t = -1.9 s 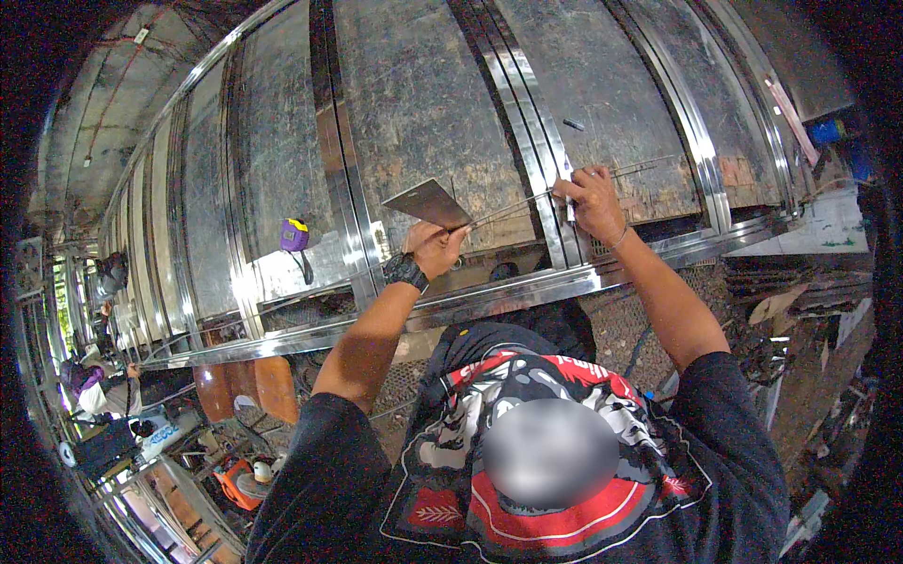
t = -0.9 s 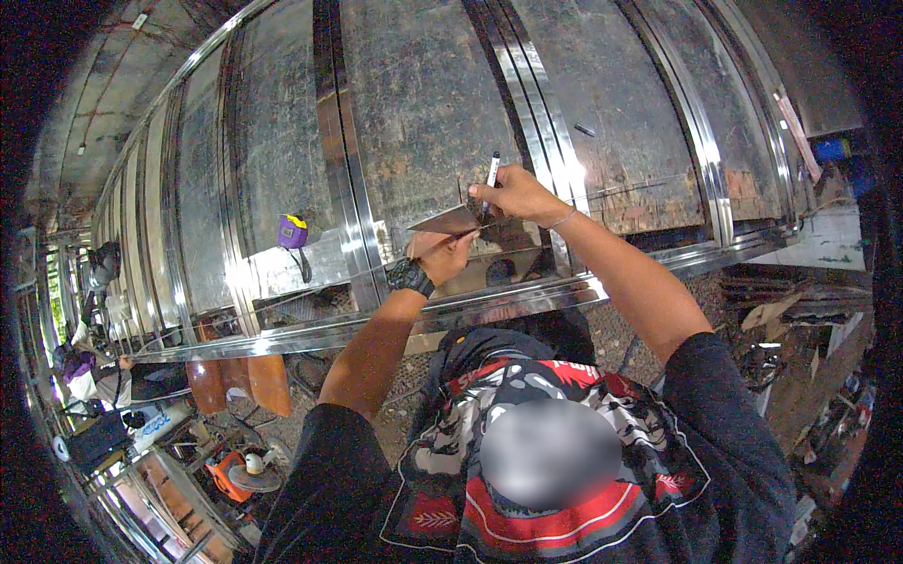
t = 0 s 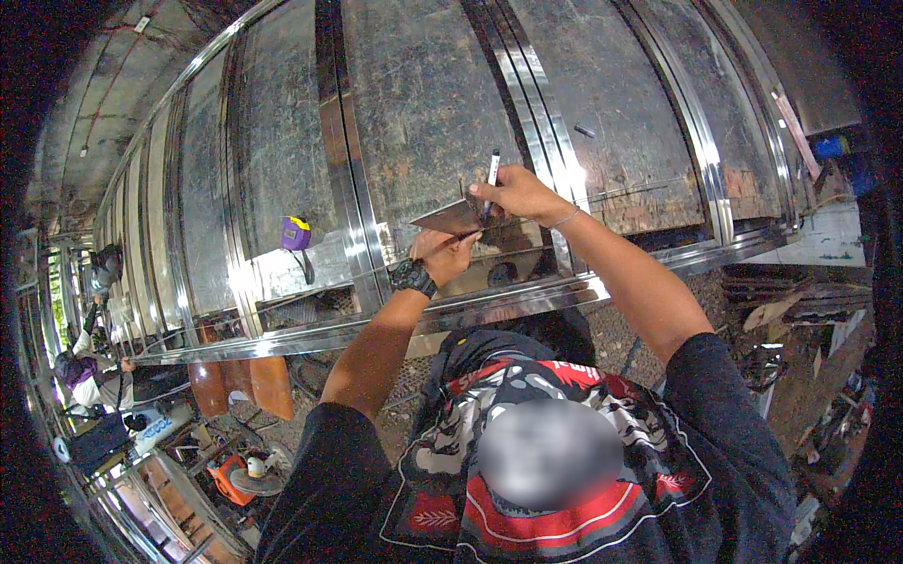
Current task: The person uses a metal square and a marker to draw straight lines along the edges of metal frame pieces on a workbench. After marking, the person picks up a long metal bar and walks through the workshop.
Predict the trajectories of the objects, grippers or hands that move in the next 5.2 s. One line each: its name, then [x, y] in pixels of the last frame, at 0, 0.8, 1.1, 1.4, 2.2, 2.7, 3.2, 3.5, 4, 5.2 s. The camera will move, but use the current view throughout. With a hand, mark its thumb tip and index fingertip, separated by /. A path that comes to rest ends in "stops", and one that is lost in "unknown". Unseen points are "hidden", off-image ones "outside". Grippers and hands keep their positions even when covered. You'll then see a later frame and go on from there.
metal try square: [450, 220] [448, 217] [441, 213] [420, 199] [421, 190] [429, 192] [433, 196] [436, 198] [439, 208] [446, 206]
white marker pen: [492, 173] [540, 149] [606, 188] [603, 193] [584, 219] [569, 221] [565, 223] [564, 221] [567, 222] [570, 186]
left hand: [474, 239]/[475, 233] [475, 239]/[472, 238] [473, 236]/[465, 241] [474, 233]/[464, 234] [476, 237]/[446, 247] [483, 235]/[457, 243] [482, 232]/[468, 233] stops
right hand: [471, 190]/[483, 202] [515, 158]/[518, 156] [586, 194]/[592, 168] [595, 199]/[592, 184] [577, 208]/[572, 197] [560, 212]/[557, 203] [553, 213]/[553, 203] [555, 214]/[551, 203] [561, 214]/[549, 201] [549, 185]/[544, 165]

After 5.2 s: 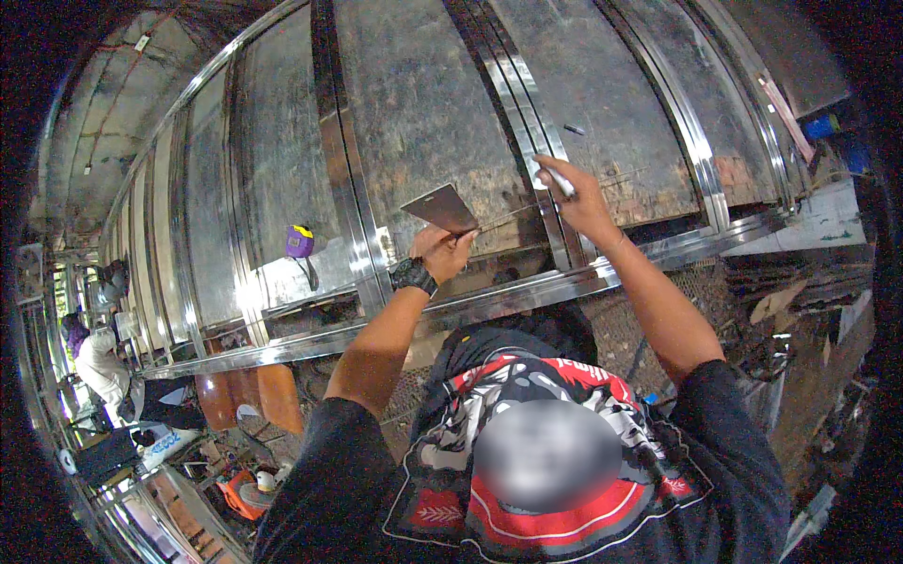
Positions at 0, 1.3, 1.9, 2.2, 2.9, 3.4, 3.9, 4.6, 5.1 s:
metal try square: [442, 210] [444, 210] [447, 210] [451, 209] [422, 207] [425, 200] [433, 197] stops
white marker pen: [559, 180] [501, 163] [485, 183] [517, 153] [585, 206] [571, 216] [550, 223] [535, 222] [536, 221]
left hand: [475, 237]/[466, 238] [475, 237]/[468, 235] [472, 239]/[467, 236] [473, 238]/[466, 240] [470, 236]/[462, 240] [471, 237]/[441, 251] [480, 238]/[453, 247] [482, 234]/[452, 250] [479, 232]/[463, 241]
right hand: [539, 182]/[533, 162] [479, 173]/[493, 187] [465, 198]/[484, 211] [498, 160]/[502, 167] [582, 206]/[575, 191] [571, 220]/[561, 200] [547, 217]/[535, 202] [539, 222]/[524, 207] [539, 224]/[523, 206]

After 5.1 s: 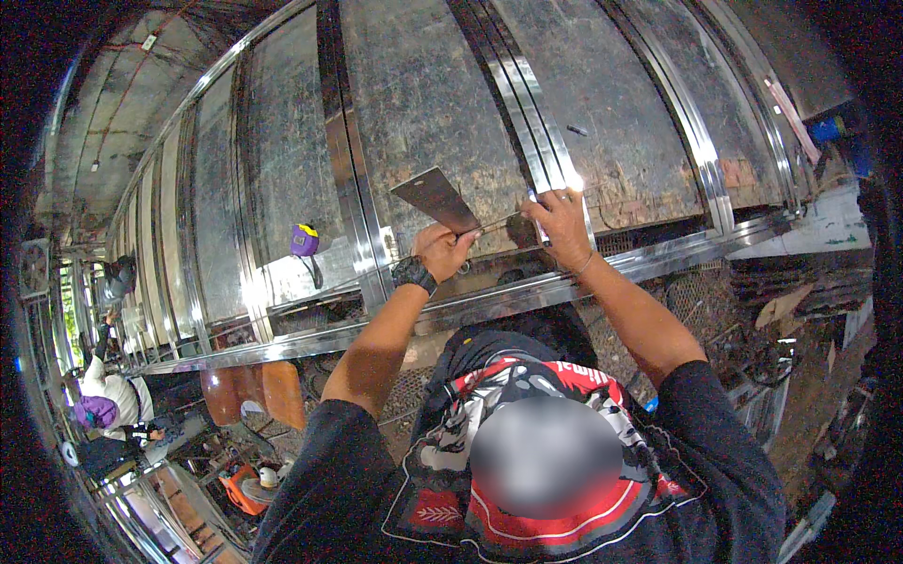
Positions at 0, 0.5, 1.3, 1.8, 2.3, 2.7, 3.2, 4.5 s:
metal try square: [437, 202] [443, 209] [446, 206] [445, 211] [450, 213] [450, 212] [452, 213] [432, 208]
white marker pen: [539, 223] [542, 220] [502, 180] [503, 179] [493, 186] [491, 187] [493, 186] [588, 218]
right hand: [542, 226]/[526, 207] [541, 225]/[527, 203] [484, 196]/[489, 201] [483, 197]/[489, 203] [476, 205]/[487, 212] [477, 206]/[487, 213] [476, 205]/[492, 213] [585, 221]/[573, 200]

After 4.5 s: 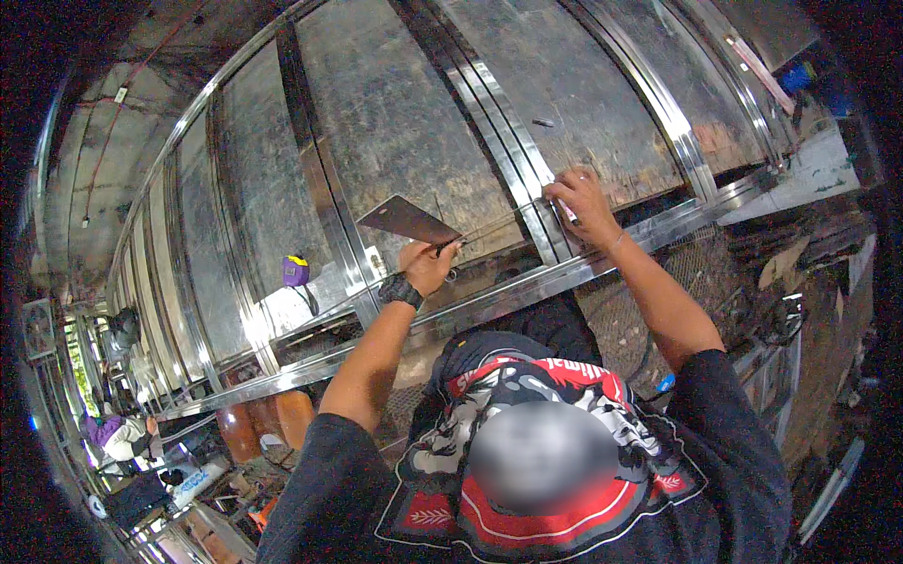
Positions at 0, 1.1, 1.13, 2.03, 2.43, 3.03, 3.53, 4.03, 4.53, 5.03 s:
metal try square: [411, 223] [419, 233] [416, 235] [431, 235] [427, 231] [433, 229] [431, 229] [418, 231] [407, 233] [463, 349]
white marker pen: [566, 207] [527, 231] [524, 231] [531, 214] [469, 188] [462, 198] [469, 186] [460, 183] [583, 181] [581, 227]
long shiny metal bar: [363, 289] [363, 298] [361, 301] [366, 292] [366, 295] [367, 295] [365, 297] [364, 297] [363, 291] [381, 294]
left hand: [457, 247]/[451, 247] [462, 254]/[449, 255] [460, 255]/[447, 256] [463, 250]/[458, 252] [460, 248]/[455, 246] [462, 253]/[456, 250] [462, 251]/[455, 250] [458, 248]/[450, 252] [457, 247]/[451, 253] [457, 292]/[463, 274]
right hand: [564, 211]/[547, 192] [530, 228]/[508, 214] [529, 228]/[506, 214] [530, 213]/[509, 192] [453, 208]/[463, 208] [450, 221]/[464, 221] [454, 206]/[473, 212] [446, 202]/[459, 211] [566, 177]/[568, 160] [560, 221]/[559, 208]

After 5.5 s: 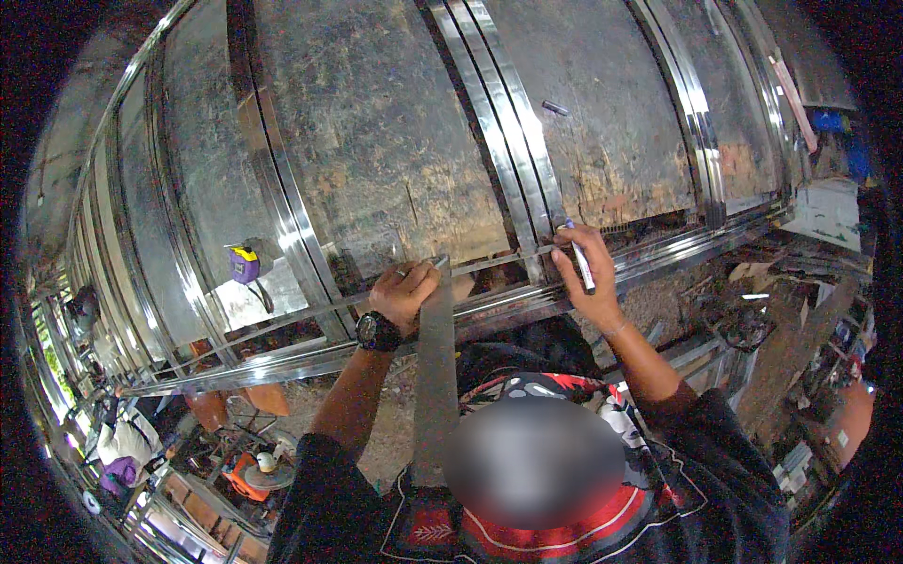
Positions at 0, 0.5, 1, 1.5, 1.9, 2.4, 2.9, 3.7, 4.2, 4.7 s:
metal try square: [436, 360] [375, 249] [354, 199] [389, 188] [389, 189] [398, 202] [404, 210] [413, 216] [419, 267] [470, 346]
white marker pen: [581, 262] [572, 249] [553, 241] [546, 243] [528, 258] [516, 259] [510, 255] [508, 256] [517, 249] [515, 223]
left hand: [425, 295]/[435, 273] [432, 263]/[427, 262] [430, 246]/[398, 266] [448, 243]/[415, 263] [447, 247]/[412, 264] [456, 248]/[428, 254] [449, 248]/[440, 235] [451, 244]/[435, 250] [448, 259]/[451, 243] [446, 282]/[452, 272]
right hand: [561, 253]/[563, 233] [552, 235]/[555, 223] [546, 233]/[541, 216] [547, 232]/[540, 215] [529, 238]/[521, 225] [516, 242]/[504, 232] [505, 241]/[497, 231] [502, 241]/[491, 230] [502, 242]/[492, 221] [486, 240]/[488, 243]

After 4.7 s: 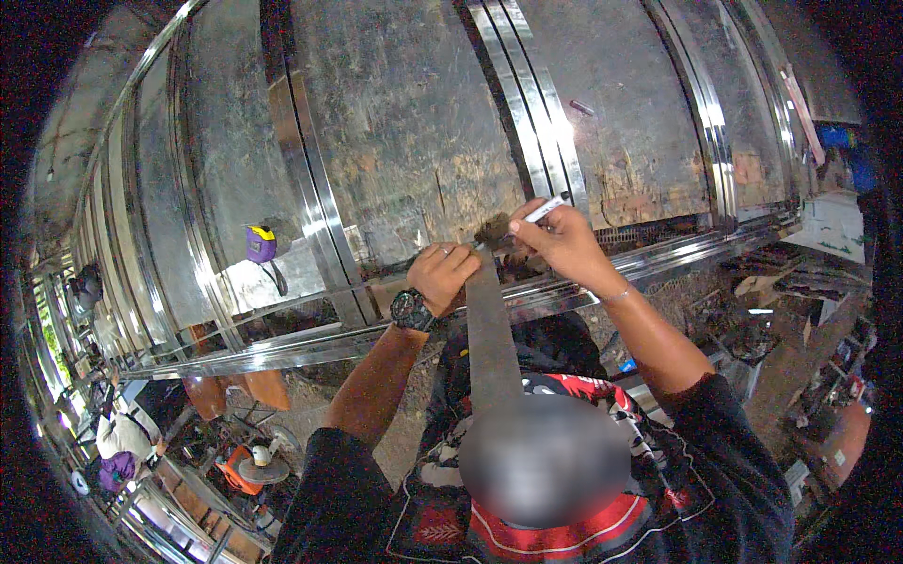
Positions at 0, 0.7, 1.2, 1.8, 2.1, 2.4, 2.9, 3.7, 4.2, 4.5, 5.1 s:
metal try square: [490, 336] [491, 332] [489, 332] [488, 331] [470, 272] [444, 152] [480, 272] [486, 327] [481, 324] [484, 326] [497, 327]
white marker pen: [542, 211] [513, 220] [515, 222] [513, 220] [583, 190] [582, 216] [572, 214] [566, 251] [549, 255] [547, 255] [538, 261]
long shiny metal bar: [361, 293] [360, 294] [358, 293] [358, 294] [354, 282] [349, 275] [353, 271] [360, 273] stops
left hand: [468, 270]/[475, 260] [468, 269]/[475, 258] [469, 269]/[475, 258] [468, 270]/[476, 259] [471, 259]/[470, 244] [484, 228]/[443, 242] [472, 231]/[469, 223] [469, 257]/[479, 241] [468, 256]/[481, 238] [467, 261]/[484, 238] [473, 268]/[488, 243]
right hand: [513, 227]/[514, 230] [499, 239]/[504, 239] [496, 238]/[500, 241] [493, 237]/[502, 242] [558, 182]/[558, 166] [562, 213]/[564, 191] [552, 210]/[555, 192] [550, 240]/[553, 219] [531, 242]/[536, 228] [528, 244]/[532, 229] [520, 249]/[523, 234]

